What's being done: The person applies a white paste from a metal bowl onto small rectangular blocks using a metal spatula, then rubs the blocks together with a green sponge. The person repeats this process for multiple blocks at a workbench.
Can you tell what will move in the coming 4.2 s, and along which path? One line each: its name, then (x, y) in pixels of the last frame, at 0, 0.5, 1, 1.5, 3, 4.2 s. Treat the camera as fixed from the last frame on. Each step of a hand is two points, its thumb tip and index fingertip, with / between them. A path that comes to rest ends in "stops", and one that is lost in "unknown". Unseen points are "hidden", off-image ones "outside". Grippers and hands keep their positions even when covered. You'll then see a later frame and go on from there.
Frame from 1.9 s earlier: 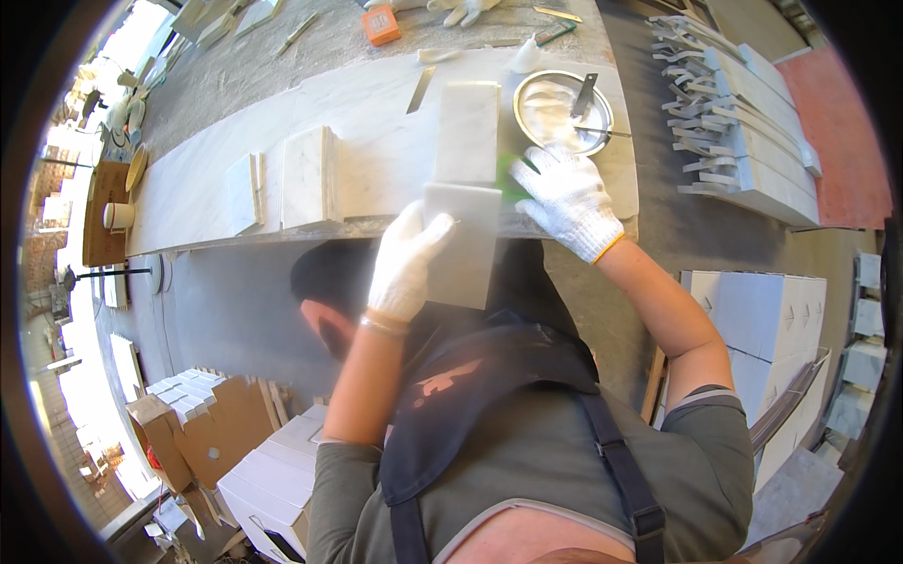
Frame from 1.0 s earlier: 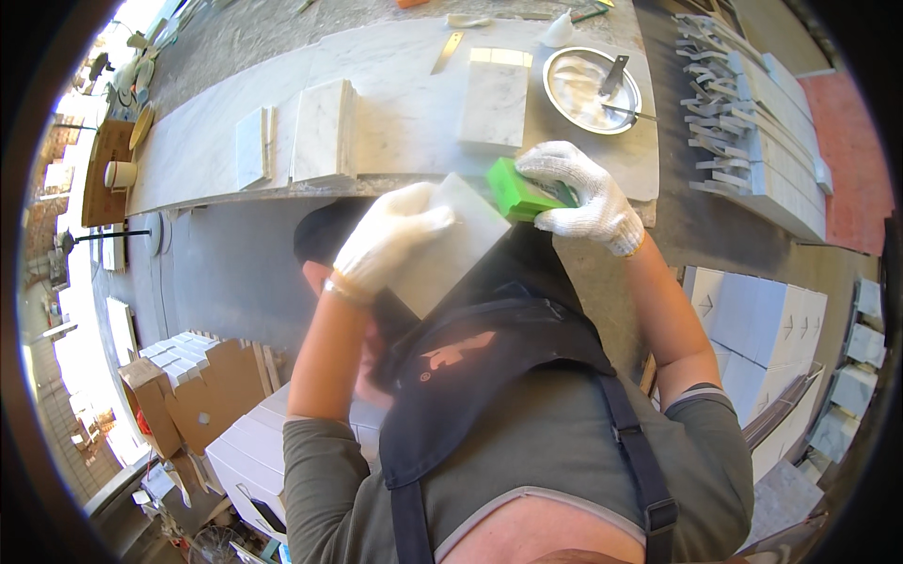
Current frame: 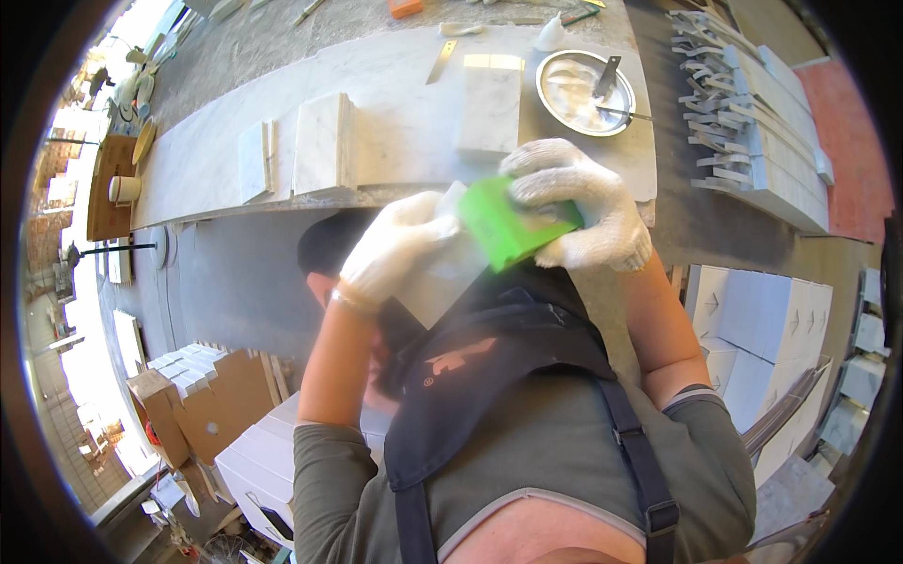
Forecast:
green sanding sponge: (516, 221) (495, 249) (509, 217) (531, 196) (509, 223) (492, 233)
right hand: (547, 263)/(519, 199) (538, 269)/(505, 213) (538, 259)/(514, 196) (550, 239)/(531, 173) (512, 253)/(487, 199) (532, 259)/(507, 193)

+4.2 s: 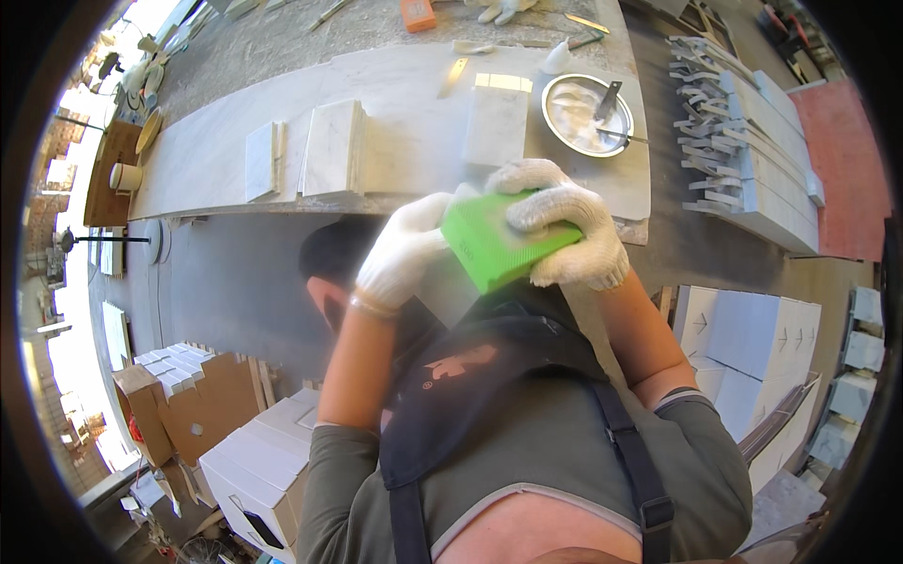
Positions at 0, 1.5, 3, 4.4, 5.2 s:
white marble tile: (451, 279) (444, 224) (449, 245) (450, 232) (462, 240)
green sanding sponge: (505, 237) (577, 180) (558, 174) stops
left hand: (465, 224)/(473, 208) (437, 190)/(439, 178) (442, 218)/(444, 203) (448, 235)/(432, 209) (473, 246)/(456, 221)
right hand: (534, 267)/(515, 204) (582, 197)/(583, 163) (464, 191)/(460, 163) (484, 201)/(472, 182) (496, 203)/(484, 187)

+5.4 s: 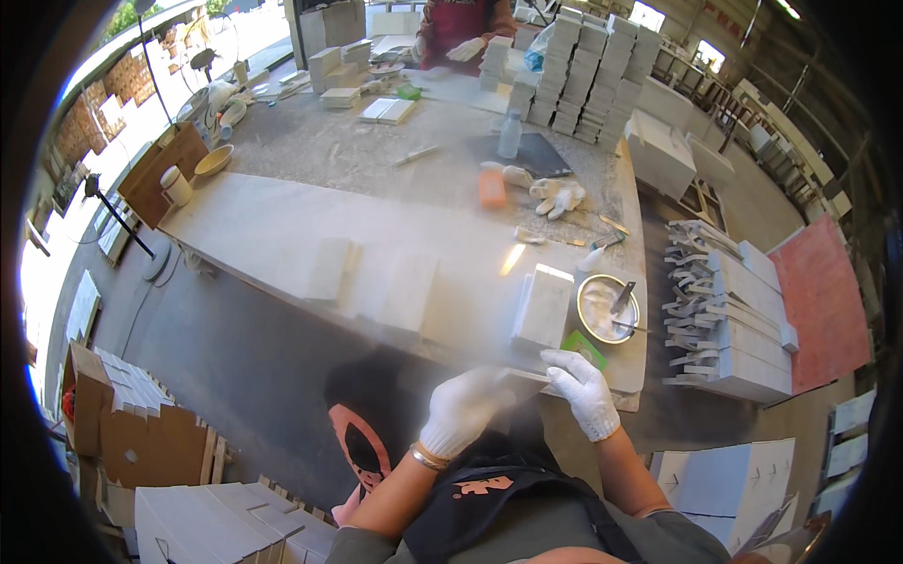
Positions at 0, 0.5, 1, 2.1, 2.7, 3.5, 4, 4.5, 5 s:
white marble tile: (511, 389) (508, 397) (511, 394) (513, 381) (533, 324) (552, 308) (547, 305) stops
thin metal spatula: (634, 327) (634, 327) (634, 327) (634, 327) (634, 327) (626, 331) (622, 330) (625, 325) (638, 304)
left hand: (510, 395)/(503, 376) (514, 402)/(507, 382) (508, 401)/(501, 380) (501, 389)/(500, 368) (523, 325)/(522, 304) (543, 305)/(542, 288) stops
right hand: (554, 370)/(545, 358) (544, 378)/(534, 364) (550, 378)/(541, 364) (560, 367)/(551, 355) (640, 335)/(650, 317) (631, 348)/(633, 337) (633, 346)/(632, 334) (638, 335)/(635, 333) (651, 313)/(649, 307)

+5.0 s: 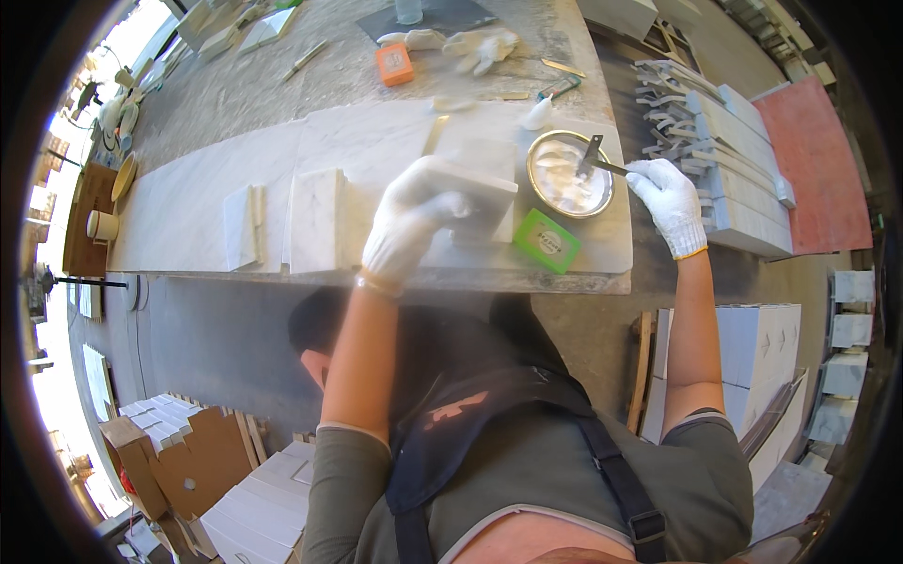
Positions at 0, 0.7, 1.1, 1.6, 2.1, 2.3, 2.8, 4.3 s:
thin metal spatula: (610, 166) (438, 184) (444, 190) (455, 197) (454, 203) (450, 195) (461, 209) (464, 207)
left hand: (467, 203)/(463, 176) (469, 201)/(466, 167) (465, 205)/(470, 175) (471, 205)/(472, 174) (475, 201)/(476, 181) (474, 199)/(474, 178) (478, 202)/(477, 188) (491, 187)/(480, 177)
right hand: (629, 176)/(626, 167) (486, 168)/(460, 150) (492, 171)/(468, 153) (502, 179)/(477, 159) (505, 184)/(479, 169) (499, 178)/(471, 162) (511, 188)/(483, 175) (509, 191)/(487, 173)

